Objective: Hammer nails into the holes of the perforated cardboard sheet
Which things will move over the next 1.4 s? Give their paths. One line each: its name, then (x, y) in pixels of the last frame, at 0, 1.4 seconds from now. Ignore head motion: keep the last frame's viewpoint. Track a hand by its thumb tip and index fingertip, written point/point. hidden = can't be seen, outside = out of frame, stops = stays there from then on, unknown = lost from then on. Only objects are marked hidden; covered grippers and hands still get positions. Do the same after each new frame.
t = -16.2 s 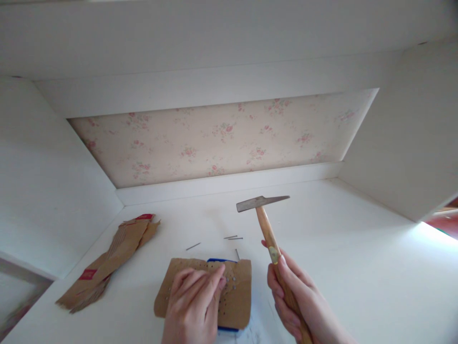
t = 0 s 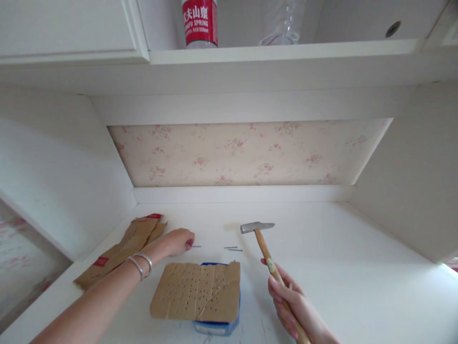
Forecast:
hammer with wooden handle: (268, 258) (271, 267)
left hand: (192, 248)/(192, 243) (222, 281)/(227, 272)

